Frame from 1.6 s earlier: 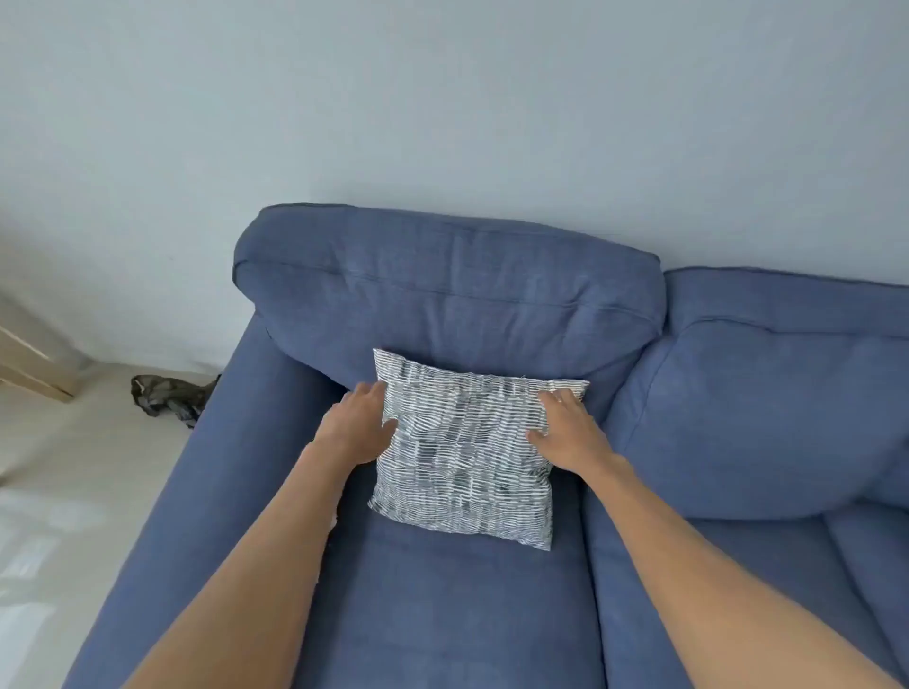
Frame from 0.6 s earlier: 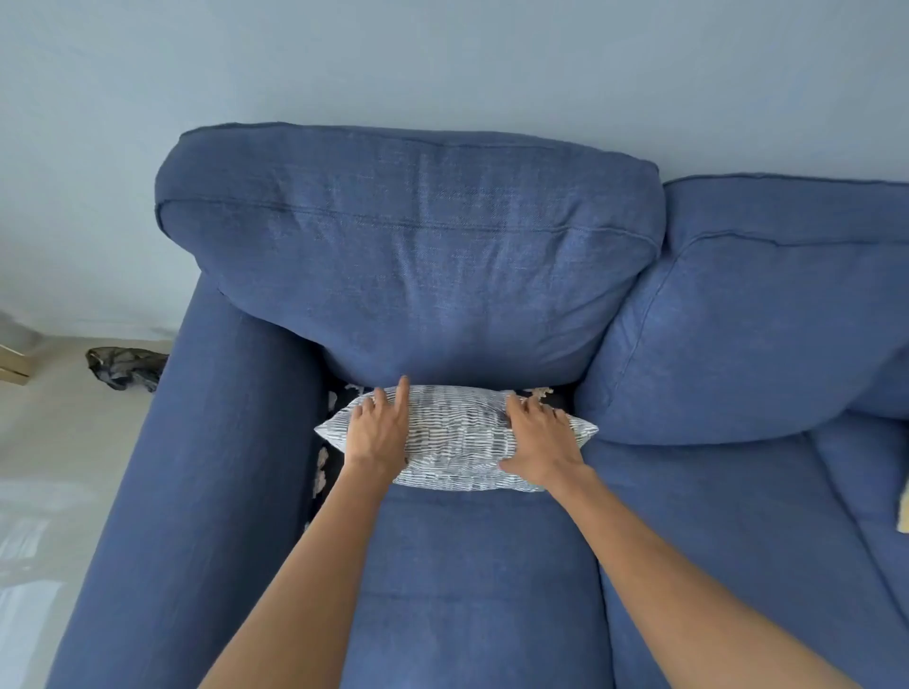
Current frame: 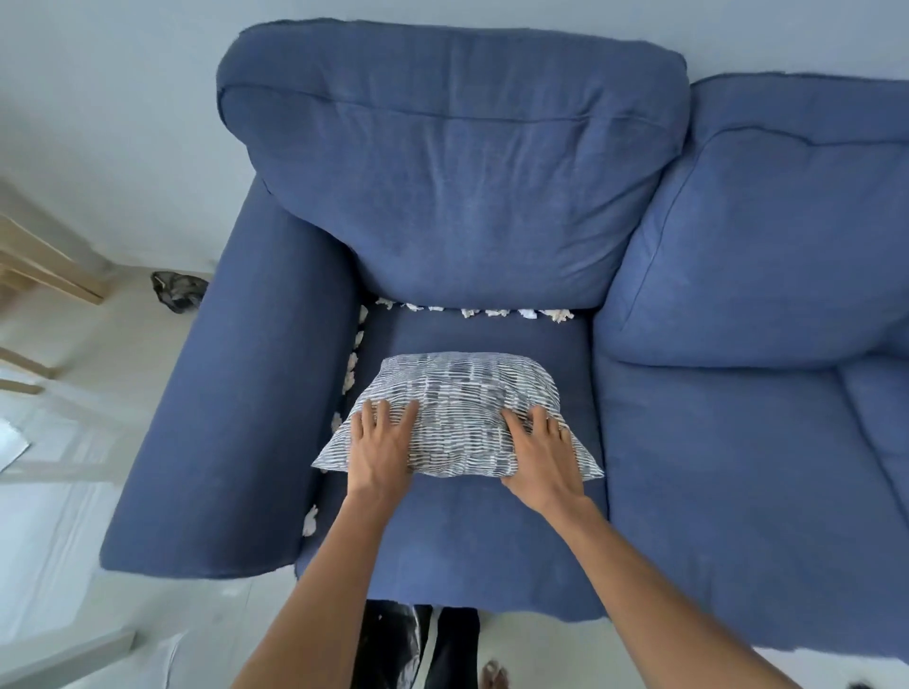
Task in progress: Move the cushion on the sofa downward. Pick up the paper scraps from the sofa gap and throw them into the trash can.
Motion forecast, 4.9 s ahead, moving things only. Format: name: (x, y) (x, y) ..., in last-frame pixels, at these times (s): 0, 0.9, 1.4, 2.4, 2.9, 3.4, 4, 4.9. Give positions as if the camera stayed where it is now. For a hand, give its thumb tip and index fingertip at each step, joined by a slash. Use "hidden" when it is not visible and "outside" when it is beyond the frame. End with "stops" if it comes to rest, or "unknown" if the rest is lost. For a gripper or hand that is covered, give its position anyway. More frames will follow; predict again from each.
black-and-white patterned cushion: (457, 416) (456, 468) (473, 453) stops
ragged white paper scrap: (560, 315) (560, 315) (560, 315) (558, 316) (562, 321) (558, 328) (397, 369) (375, 609)
crumpled off-white paper scrap: (496, 313) (496, 313) (496, 313) (495, 312) (497, 315) (470, 312) (308, 441) outside
left hand: (403, 461)/(413, 398) (408, 518)/(413, 463) (459, 378)/(445, 355) (503, 309)/(489, 319) (502, 308)/(497, 313) (475, 304)/(466, 307) (302, 445)/(296, 452) outside
right hand: (501, 478)/(507, 411) (516, 512)/(517, 472) (529, 385)/(538, 363) (553, 311)/(562, 311) (559, 320)/(560, 322) (555, 322)/(556, 327) (386, 382)/(393, 388) (349, 661)/(351, 658)

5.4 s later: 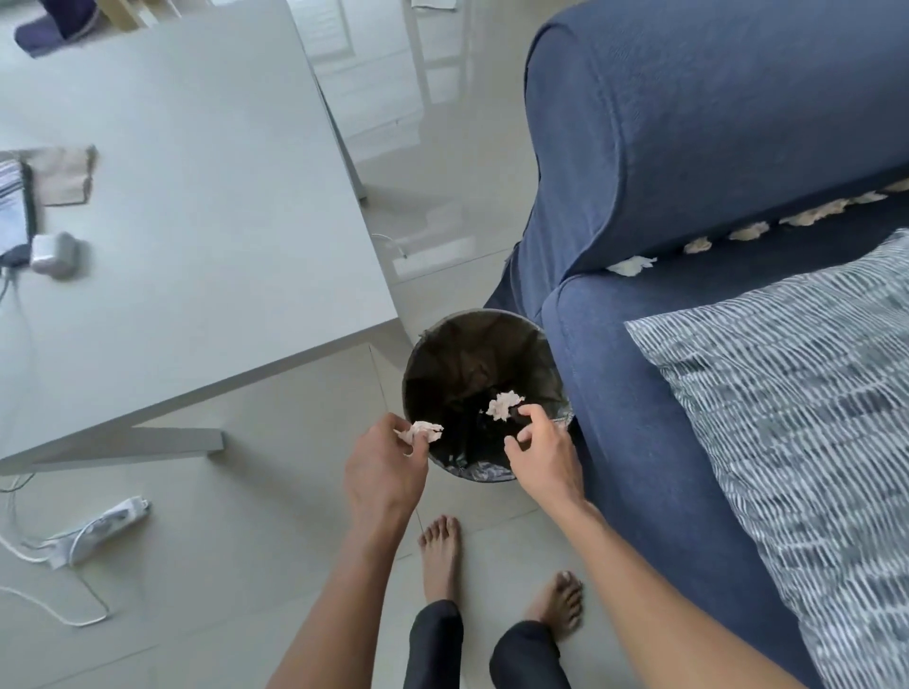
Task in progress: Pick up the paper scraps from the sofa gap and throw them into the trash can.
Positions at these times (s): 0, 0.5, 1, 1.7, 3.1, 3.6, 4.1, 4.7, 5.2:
ragged white paper scrap: (503, 405) (467, 391) stops
crumpled off-white paper scrap: (422, 432) (455, 423) (488, 414) stops
bluish-white paper scrap: outside outside outside outside outside outside outside outside (620, 296)
crumpled off-white paper scrap: outside outside outside outside outside outside outside (738, 252) (497, 326)
left hand: (420, 424)/(409, 426) (453, 405)/(437, 396) (446, 392)/(432, 374) (648, 252)/(647, 240) outside outside outside (747, 243)/(728, 249) (503, 312)/(492, 312)
right hand: (510, 433)/(519, 410) (533, 435)/(537, 412) (543, 409)/(550, 380) (818, 228)/(813, 206) outside outside outside outside (621, 298)/(634, 297)

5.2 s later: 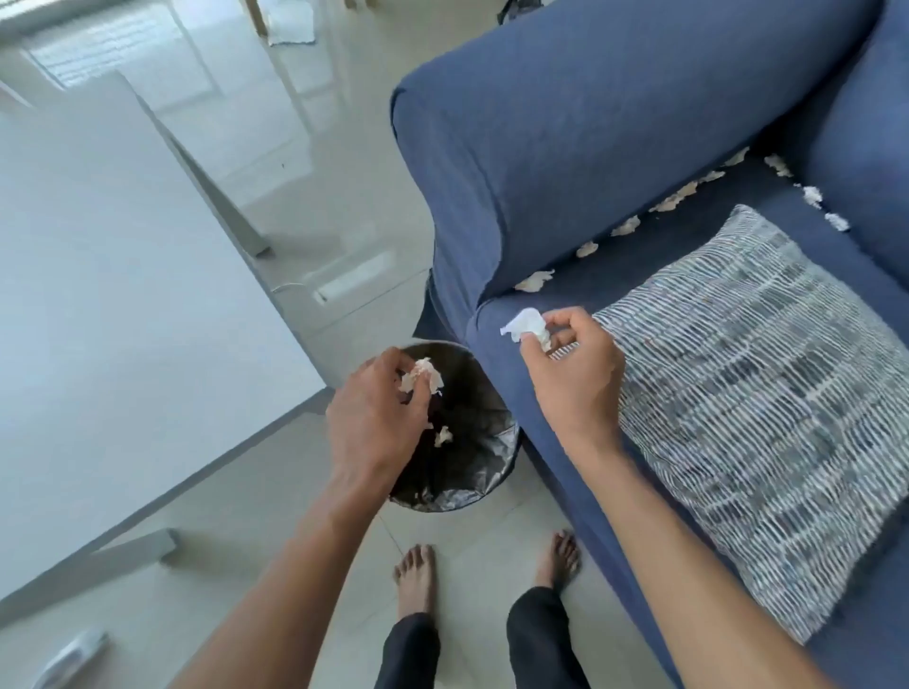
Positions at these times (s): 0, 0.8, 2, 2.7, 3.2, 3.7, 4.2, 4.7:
bluish-white paper scrap: (525, 327) (456, 430) hidden hidden hidden hidden hidden hidden
crumpled off-white paper scrap: (423, 376) (421, 411) hidden hidden hidden hidden hidden hidden
small white paper scrap: (837, 222) (837, 222) (837, 222) (837, 222) (841, 230) (862, 227) (784, 216) (506, 356)
crumpled white paper scrap: (812, 196) (812, 196) (812, 196) (812, 196) (814, 190) (795, 161) (660, 242) (405, 391)
left hand: (425, 363)/(415, 364) (368, 455)/(367, 439) (743, 221)/(735, 187) (816, 202)/(799, 186) (829, 188)/(813, 193) (809, 156)/(788, 166) (665, 227)/(649, 265) (392, 391)/(389, 400)
right hand: (527, 327)/(537, 324) (473, 429)/(477, 427) (827, 247)/(839, 225) (833, 209)/(845, 229) (846, 231)/(838, 236) (853, 223)/(853, 226) (777, 210)/(757, 251) (495, 352)/(503, 385)

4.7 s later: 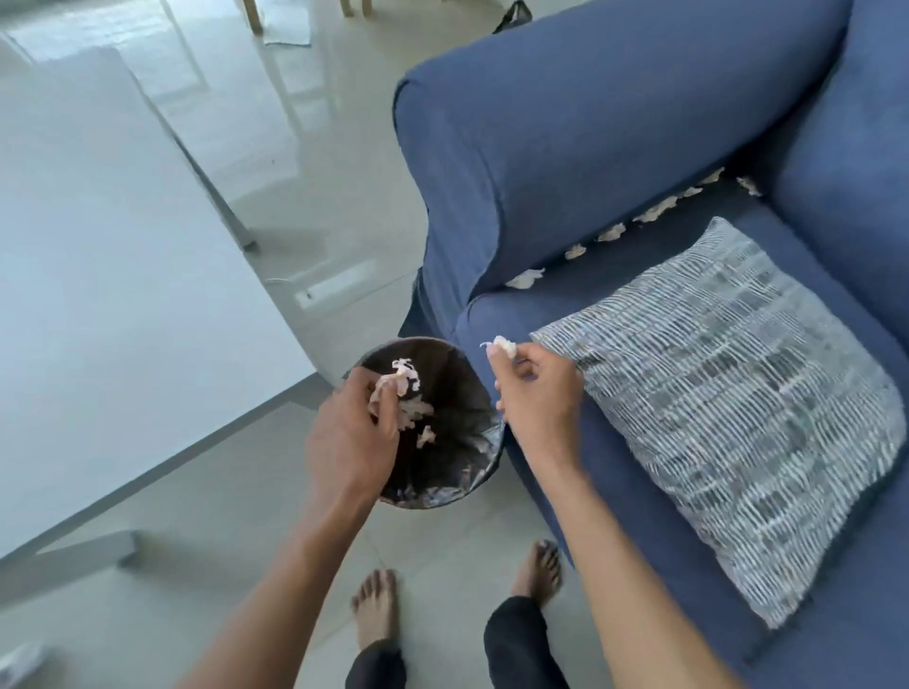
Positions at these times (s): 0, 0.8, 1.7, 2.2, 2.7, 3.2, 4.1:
crumpled white paper scrap: (401, 378) (383, 422) hidden hidden hidden hidden hidden
twisted off-white paper scrap: (748, 185) (748, 185) (748, 185) (748, 185) (747, 196) (750, 202) (755, 215)
left hand: (388, 377)/(384, 387) (384, 420)/(375, 423) (677, 191)/(662, 196) (741, 193)/(730, 188) (697, 195)/(707, 181) (717, 194)/(722, 191) (741, 177)/(743, 180)
right hand: (493, 341)/(499, 375) (466, 399)/(461, 396) (803, 193)/(788, 184) (789, 206)/(785, 189) (762, 204)/(749, 171) (775, 207)/(756, 213) (803, 200)/(803, 208)

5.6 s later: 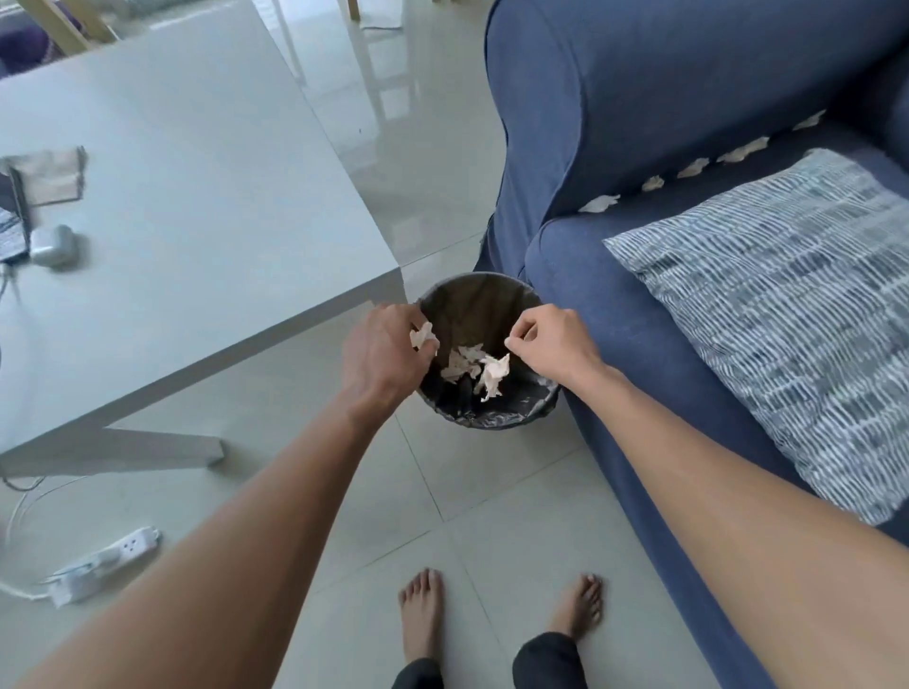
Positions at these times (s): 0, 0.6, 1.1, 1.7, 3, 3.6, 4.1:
crumpled off-white paper scrap: (422, 337) (449, 343) hidden hidden hidden hidden hidden
crumpled off-white paper scrap: (810, 121) (810, 121) (810, 121) (810, 121) (793, 143) (809, 152) (824, 136)
left hand: (428, 333)/(424, 323) (455, 339)/(447, 329) (491, 261)/(485, 254) (814, 94)/(797, 94) (756, 164)/(760, 156) (789, 134)/(810, 118) (721, 155)/(736, 151)
right hand: (511, 337)/(512, 343) (540, 324)/(526, 333) (608, 230)/(596, 239) outside (819, 117)/(820, 117) (855, 120)/(853, 133) (898, 105)/(905, 122)

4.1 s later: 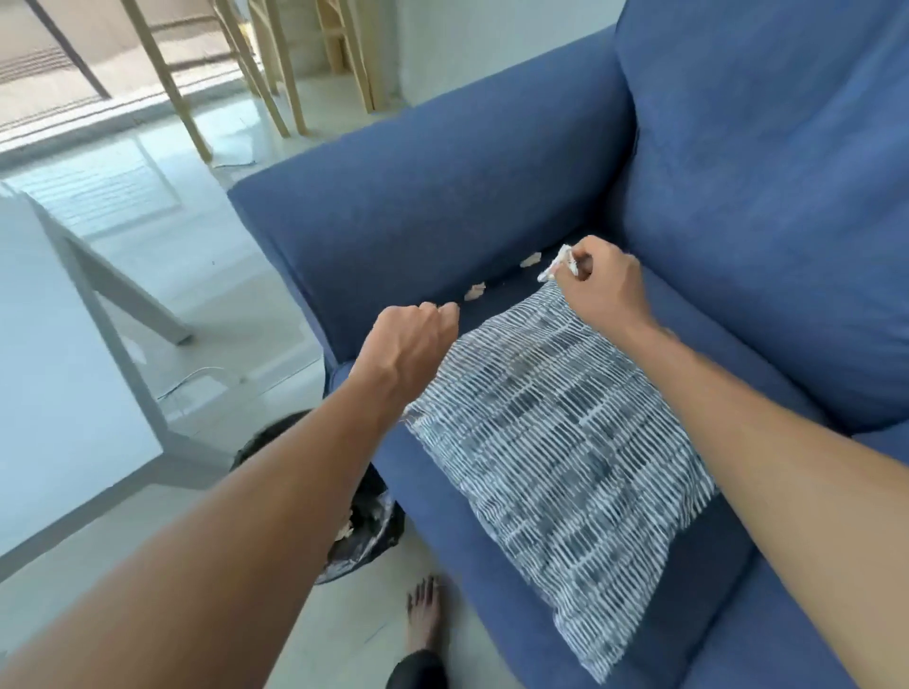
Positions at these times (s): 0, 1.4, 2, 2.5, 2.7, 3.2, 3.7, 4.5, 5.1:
crumpled off-white paper scrap: (560, 263) (345, 505) (345, 505) (345, 505) hidden hidden hidden hidden hidden
crumpled beige paper scrap: hidden (190, 516) (247, 517) hidden hidden hidden hidden hidden hidden
crumpled cream paper scrap: (531, 260) (531, 260) (531, 260) (531, 260) (531, 260) (531, 260) (535, 258) (557, 237) (500, 279)
crumpled off-white paper scrap: (474, 291) (474, 291) (474, 291) (474, 291) (474, 291) (474, 291) hidden hidden (383, 348)
left hand: (420, 325)/(436, 318) (183, 503)/(179, 504) (237, 482)/(227, 480) (358, 341)/(352, 341) (443, 309)/(434, 311) (470, 301)/(484, 284) (480, 285)/(499, 282) (457, 296)/(468, 291) (367, 345)/(363, 345)
right hand: (561, 263)/(570, 275) (302, 474)/(310, 461) (324, 444)/(325, 440) (478, 305)/(472, 315) (547, 279)/(539, 288) (538, 272)/(554, 270) (524, 260)/(535, 259) (543, 240)/(556, 252) (493, 279)/(507, 295)

